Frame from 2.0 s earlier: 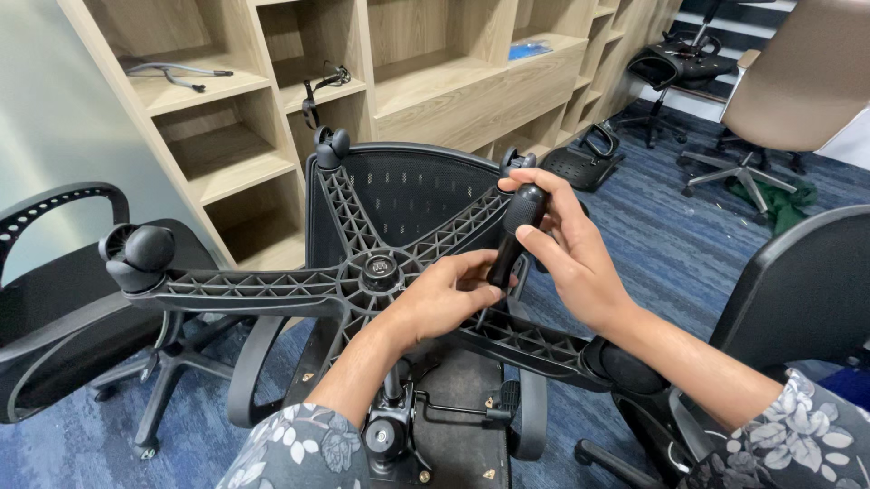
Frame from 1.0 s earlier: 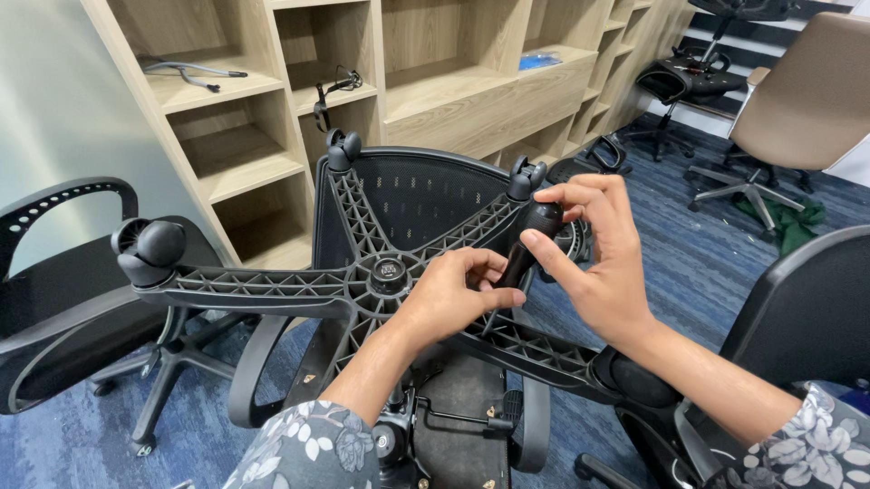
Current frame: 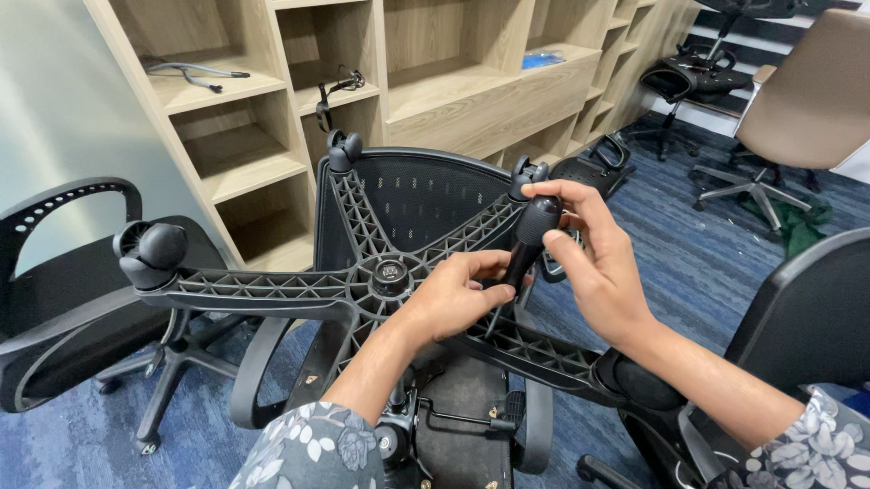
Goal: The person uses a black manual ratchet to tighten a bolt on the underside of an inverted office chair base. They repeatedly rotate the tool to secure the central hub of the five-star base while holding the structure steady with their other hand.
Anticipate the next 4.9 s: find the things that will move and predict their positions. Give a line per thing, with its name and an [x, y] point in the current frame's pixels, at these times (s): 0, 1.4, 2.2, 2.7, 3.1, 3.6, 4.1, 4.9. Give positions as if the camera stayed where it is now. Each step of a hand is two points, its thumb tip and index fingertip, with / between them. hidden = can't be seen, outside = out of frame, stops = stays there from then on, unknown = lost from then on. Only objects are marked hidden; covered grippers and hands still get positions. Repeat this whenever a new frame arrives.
left hand: [516, 294]/[532, 275] [530, 290]/[534, 265] [521, 293]/[541, 260] [535, 306]/[519, 272] [515, 291]/[532, 269] [522, 291]/[527, 259] [522, 307]/[514, 271] [529, 304]/[513, 266]
right hand: [548, 241]/[538, 194] [538, 234]/[551, 175] [540, 233]/[550, 189] [533, 239]/[546, 198] [539, 234]/[549, 189] [536, 234]/[548, 191] [528, 242]/[543, 200] [525, 241]/[544, 197]

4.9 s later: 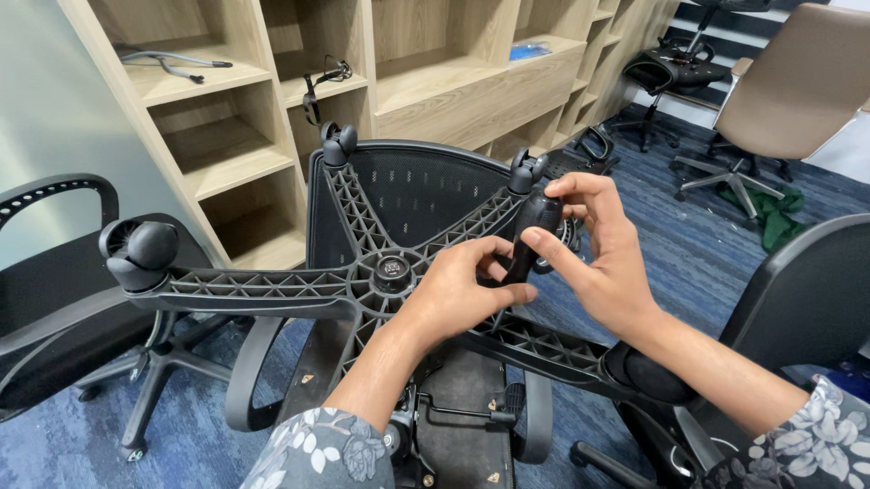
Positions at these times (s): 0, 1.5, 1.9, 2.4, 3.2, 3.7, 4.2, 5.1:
black-handled ratchet screwdriver: [529, 242] [524, 238] [522, 238] [509, 234] [528, 236] [535, 241] stops
left hand: [535, 297]/[516, 259] [523, 297]/[510, 282] [521, 298]/[508, 271] [503, 284]/[517, 269] [522, 293]/[527, 265] [529, 301]/[514, 270] [526, 298]/[511, 267] [539, 299]/[518, 249]
right hand: [531, 235]/[551, 189] [531, 232]/[538, 178] [529, 241]/[540, 179] [532, 230]/[530, 178] [555, 215]/[550, 172] [550, 228]/[560, 185] [530, 244]/[545, 189] [548, 243]/[558, 180]

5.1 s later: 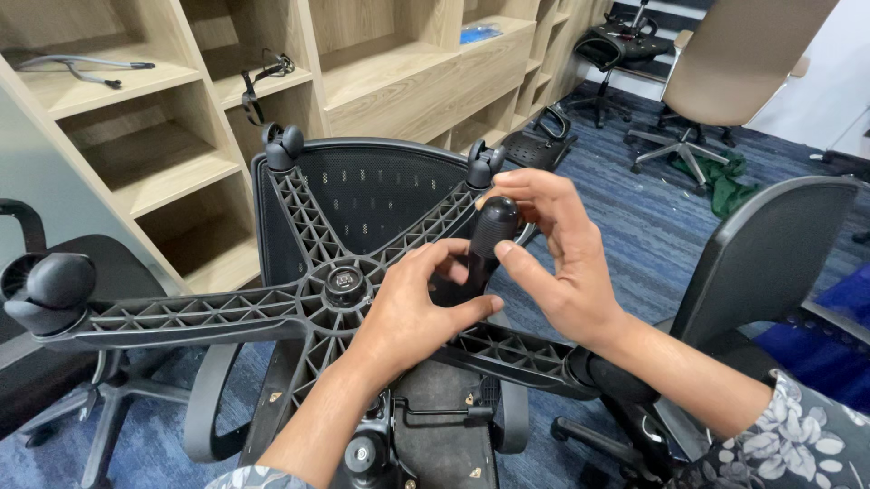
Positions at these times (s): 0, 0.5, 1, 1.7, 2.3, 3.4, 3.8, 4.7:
left hand: [498, 306]/[473, 253] [489, 305]/[452, 292] [459, 310]/[479, 286] [494, 305]/[470, 265] [485, 313]/[462, 279] [480, 308]/[465, 266] [471, 298]/[463, 258] [493, 302]/[468, 266]
right hand: [500, 249]/[505, 182] [475, 268]/[478, 200] [493, 247]/[503, 192] [485, 254]/[489, 187] [478, 259]/[485, 195] [487, 244]/[494, 194] [477, 261]/[488, 186] [482, 256]/[492, 190]

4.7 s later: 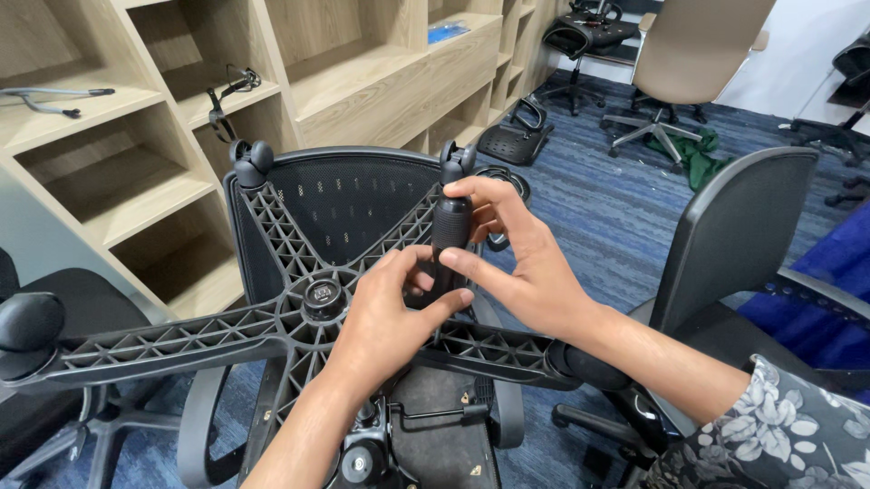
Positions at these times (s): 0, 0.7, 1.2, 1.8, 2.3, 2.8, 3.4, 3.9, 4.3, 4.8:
left hand: [466, 301]/[440, 266] [468, 308]/[447, 265] [457, 299]/[440, 260] [461, 304]/[443, 261] [456, 297]/[454, 263] [449, 298]/[441, 242] [450, 300]/[445, 248] [460, 308]/[442, 266] [456, 301]/[444, 258] [457, 302]/[444, 244]
right hand: [448, 257]/[450, 191] [448, 257]/[455, 187] [451, 251]/[443, 190] [449, 254]/[460, 189] [467, 239]/[455, 176] [464, 238]/[454, 184] [454, 242]/[444, 197] [452, 249]/[454, 194] [462, 232]/[457, 185] [454, 245]/[462, 193]

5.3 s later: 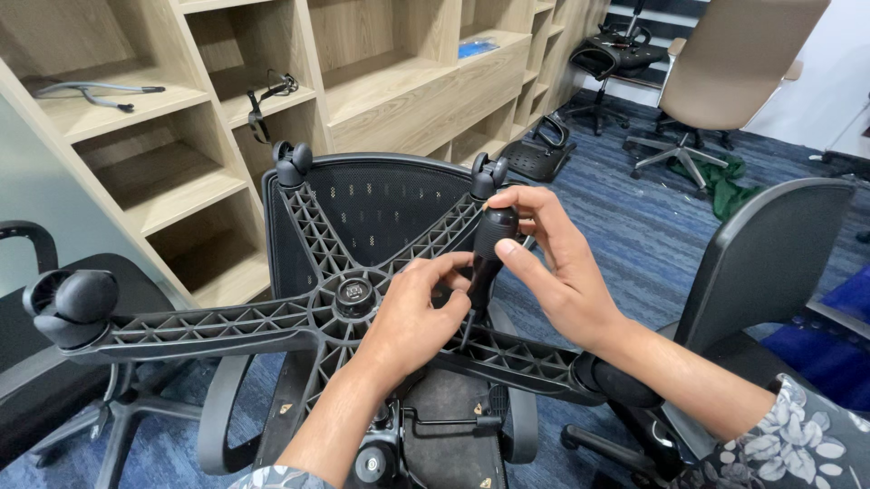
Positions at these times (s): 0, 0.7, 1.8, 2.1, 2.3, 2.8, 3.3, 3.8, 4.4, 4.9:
black-handled ratchet screwdriver: [488, 258] [475, 253] [481, 255] [508, 261] [490, 253] [472, 252] [475, 259] stops
left hand: [459, 298]/[473, 263] [487, 305]/[454, 283] [478, 296]/[485, 288] [499, 306]/[484, 275] [490, 312]/[467, 281] [477, 308]/[459, 285] [481, 315]/[459, 289] [486, 315]/[457, 286] [485, 314]/[467, 276] [506, 317]/[476, 299]
right hand: [501, 248]/[494, 202] [491, 263]/[484, 202] [496, 256]/[491, 207] [495, 246]/[520, 213] [500, 245]/[511, 215] [485, 268]/[481, 186] [483, 264]/[481, 195] [485, 257]/[483, 192] [487, 249]/[483, 199] [475, 242]/[478, 205]

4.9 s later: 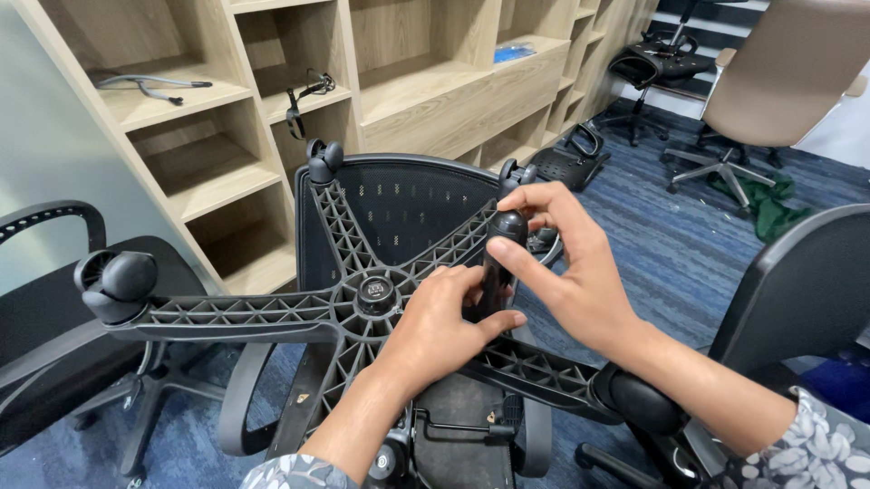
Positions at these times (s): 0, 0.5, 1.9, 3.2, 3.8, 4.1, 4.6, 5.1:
black-handled ratchet screwdriver: [499, 264] [493, 255] [486, 251] [504, 254] [505, 255] [514, 252] [516, 255] [502, 253]
left hand: [525, 323]/[496, 303] [511, 315]/[491, 292] [503, 304]/[495, 287] [489, 304]/[490, 236] [482, 288]/[495, 265] [502, 301]/[499, 272] [502, 294]/[505, 270] [514, 308]/[491, 297]
right hand: [499, 246]/[504, 210] [489, 238]/[492, 198] [506, 237]/[509, 183] [513, 240]/[517, 184] [515, 245]/[519, 184] [522, 238]/[521, 196] [518, 235]/[532, 200] [531, 239]/[522, 199]

